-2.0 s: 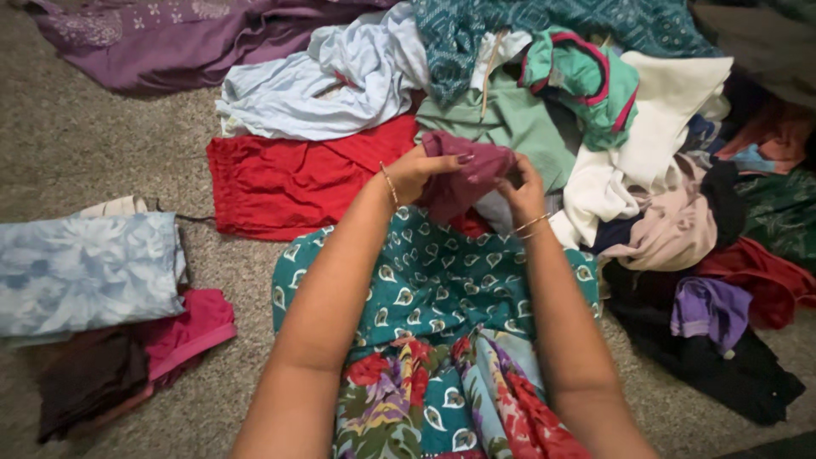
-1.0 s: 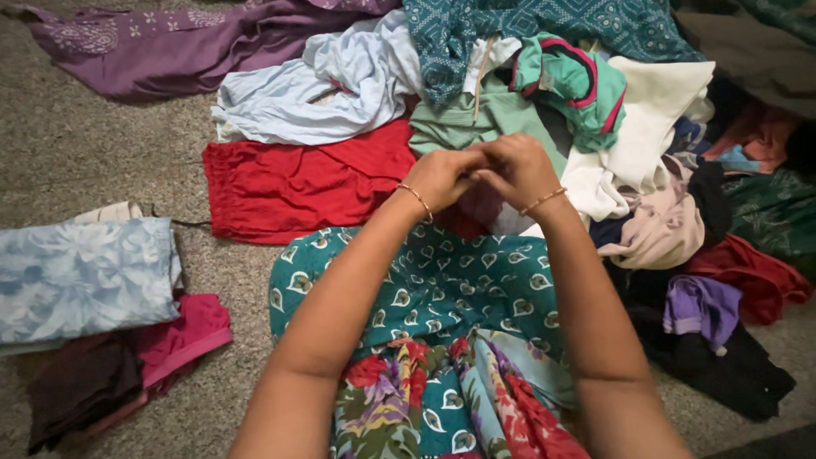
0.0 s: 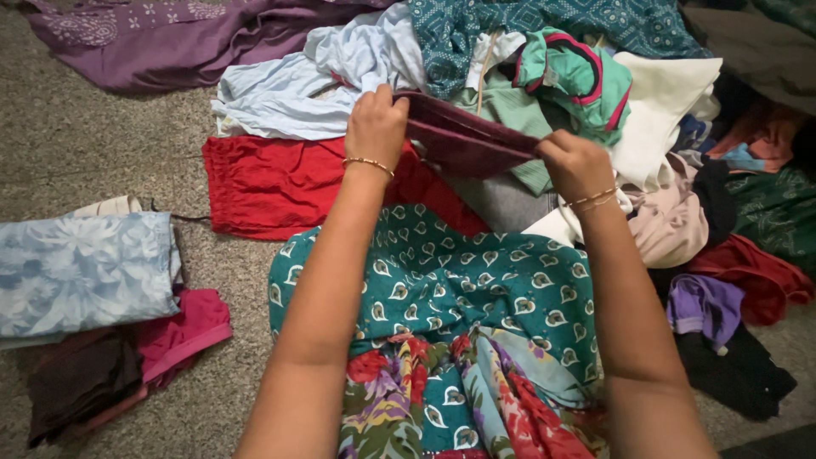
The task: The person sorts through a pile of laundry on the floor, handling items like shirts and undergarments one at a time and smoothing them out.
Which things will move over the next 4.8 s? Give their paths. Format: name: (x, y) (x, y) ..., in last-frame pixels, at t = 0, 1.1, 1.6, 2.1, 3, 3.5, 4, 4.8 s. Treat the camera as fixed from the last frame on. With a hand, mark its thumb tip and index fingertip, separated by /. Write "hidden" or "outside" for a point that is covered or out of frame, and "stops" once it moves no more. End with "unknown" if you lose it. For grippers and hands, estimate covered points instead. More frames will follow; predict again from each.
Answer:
maroon underwear: (469, 140) (484, 149) (510, 161) (479, 180) (489, 169) (521, 154) (521, 167) (489, 176)
left hand: (399, 111)/(399, 110) (421, 125)/(420, 126) (402, 140)/(404, 139) (444, 182)/(460, 170) (460, 166)/(460, 143) (483, 185)/(481, 180) (486, 199)/(486, 199) (470, 167)/(468, 146)
right hand: (543, 151)/(541, 152) (557, 136)/(568, 131) (608, 135)/(611, 139) (516, 173)/(510, 163) (533, 154)/(583, 127) (533, 135)/(567, 113) (533, 163)/(567, 131) (507, 182)/(498, 130)

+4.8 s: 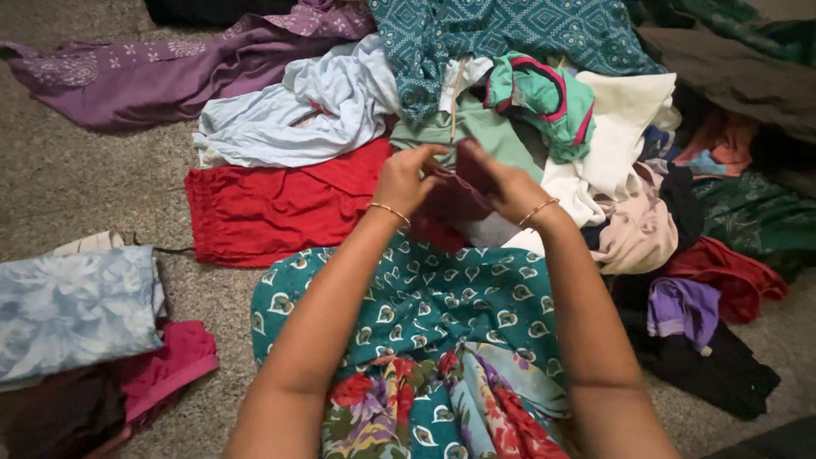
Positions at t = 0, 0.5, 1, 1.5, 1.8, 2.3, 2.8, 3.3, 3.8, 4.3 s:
maroon underwear: (464, 187) (438, 217) (437, 194) (419, 222) (416, 216) (396, 185) (408, 195) (420, 198) (449, 191) (497, 184)
left hand: (446, 180)/(442, 159) (439, 180)/(430, 160) (433, 176)/(432, 161) (434, 177)/(431, 165) (429, 183)/(429, 177) (412, 202)/(412, 201) (442, 231)/(452, 182) (417, 159)/(417, 142) (417, 160)/(422, 145) (454, 185)/(448, 180)
right hand: (482, 192)/(469, 143) (470, 210)/(437, 169) (454, 193)/(457, 149) (446, 197)/(441, 174) (440, 231)/(442, 220) (442, 210)/(435, 193) (452, 197)/(449, 192) (436, 205)/(446, 179) (486, 178)/(487, 169) (523, 175)/(522, 165)

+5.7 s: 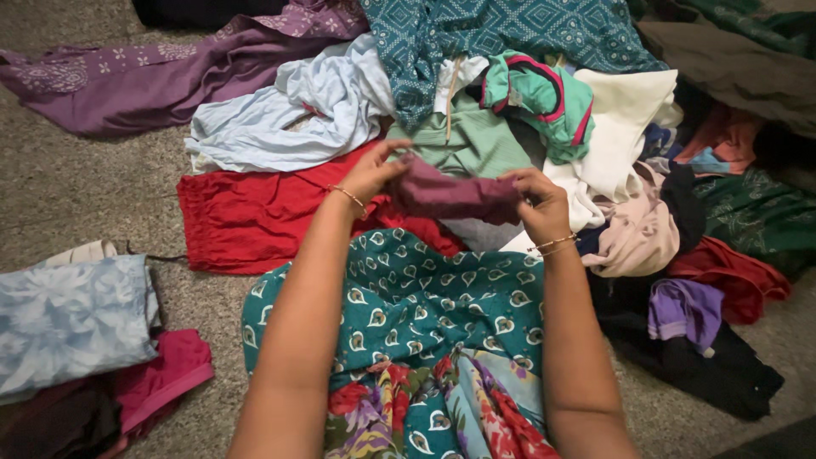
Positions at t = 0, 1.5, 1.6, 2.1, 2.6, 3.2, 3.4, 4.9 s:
maroon underwear: (456, 195) (487, 212) (499, 216) (465, 184) (474, 216) (486, 209) (487, 210) (496, 208)
left hand: (407, 168)/(410, 147) (394, 183)/(392, 180) (396, 184)/(392, 179) (385, 170)/(376, 153) (430, 193)/(437, 186) (443, 217)/(444, 215) (452, 225)/(456, 223) (465, 243)/(486, 232)
right hand: (514, 196)/(511, 192) (527, 195)/(531, 180) (527, 201)/(530, 183) (503, 187)/(503, 145) (502, 235)/(523, 189) (523, 204)/(536, 189) (523, 206)/(543, 188) (548, 213)/(555, 211)

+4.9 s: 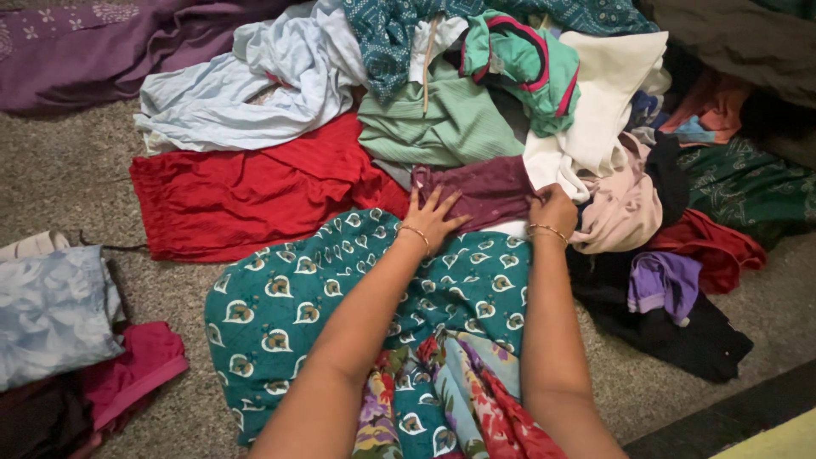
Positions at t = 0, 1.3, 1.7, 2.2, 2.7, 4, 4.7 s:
maroon underwear: (479, 193) (477, 193) (438, 198) (438, 201) (443, 203) (446, 206) (452, 183)
left hand: (448, 230)/(469, 217) (462, 214)/(467, 186) (430, 169)/(425, 170) (424, 198)/(410, 179) (432, 203)/(408, 171) (431, 203)/(414, 180) (446, 167)/(438, 145)
right hand: (533, 196)/(541, 195) (492, 186)/(507, 180) (438, 208)/(449, 179) (460, 201)/(459, 174) (480, 201)/(472, 164) (501, 172)/(481, 158) (458, 202)/(461, 185)

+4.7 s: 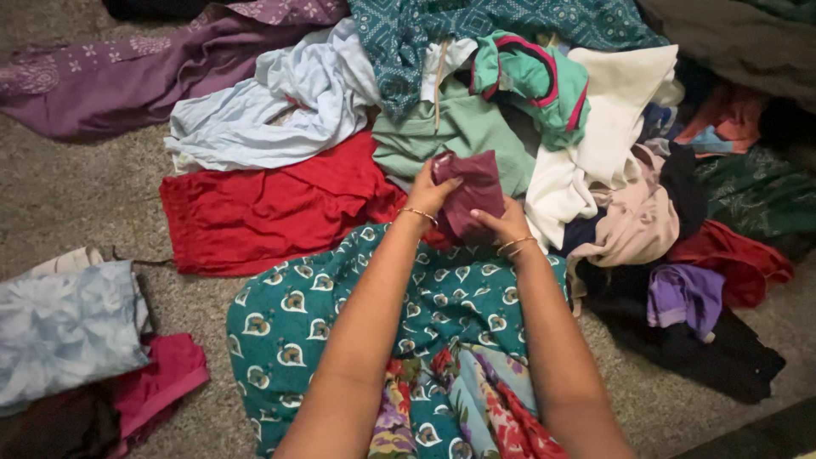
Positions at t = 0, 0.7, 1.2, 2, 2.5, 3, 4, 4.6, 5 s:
maroon underwear: (468, 195) (450, 175) (251, 161) outside (25, 446) stops
mint green top with pink trim: (535, 83) (535, 83) (535, 83) (535, 83) (535, 83) (535, 83) (379, 166) (393, 175) (447, 172)
left hand: (462, 179)/(453, 158) (451, 168)/(414, 127) (242, 136)/(226, 114) (51, 451)/outside (2, 324)/outside (406, 134)/(393, 105) (369, 128)/(387, 143) (347, 116)/(326, 124) (386, 155)/(372, 114)
right hand: (474, 214)/(476, 197) (489, 209)/(488, 199) (486, 210)/(484, 199) (483, 210)/(480, 200) (483, 204)/(482, 196) (525, 166)/(537, 147) (403, 206)/(397, 193) (459, 174)/(463, 157) (549, 123)/(559, 104)

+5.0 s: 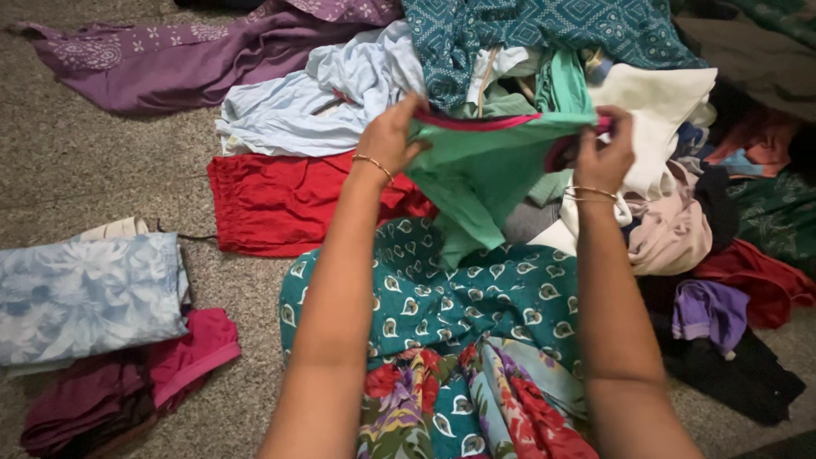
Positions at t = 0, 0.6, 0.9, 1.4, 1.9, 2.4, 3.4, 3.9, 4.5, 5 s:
mint green top with pink trim: (487, 166) (518, 102) (483, 114) (475, 113) (484, 109) (487, 107) (488, 103) (480, 94) (460, 114) (438, 104)
left hand: (429, 147)/(420, 107) outside (418, 128)/(383, 97) (401, 194)/(392, 182) (411, 139)/(404, 138) (452, 176)/(450, 151) (411, 155)/(412, 154) (363, 144)/(360, 146) (353, 114)/(356, 103) (340, 123)/(340, 113)
right hand: (590, 125)/(602, 106) outside (562, 120)/(585, 88) (501, 236)/(506, 185) (552, 194)/(550, 181) (538, 190)/(537, 183) (548, 191)/(554, 184) (566, 173)/(568, 166) (568, 137)/(567, 136) (408, 226)/(402, 220)

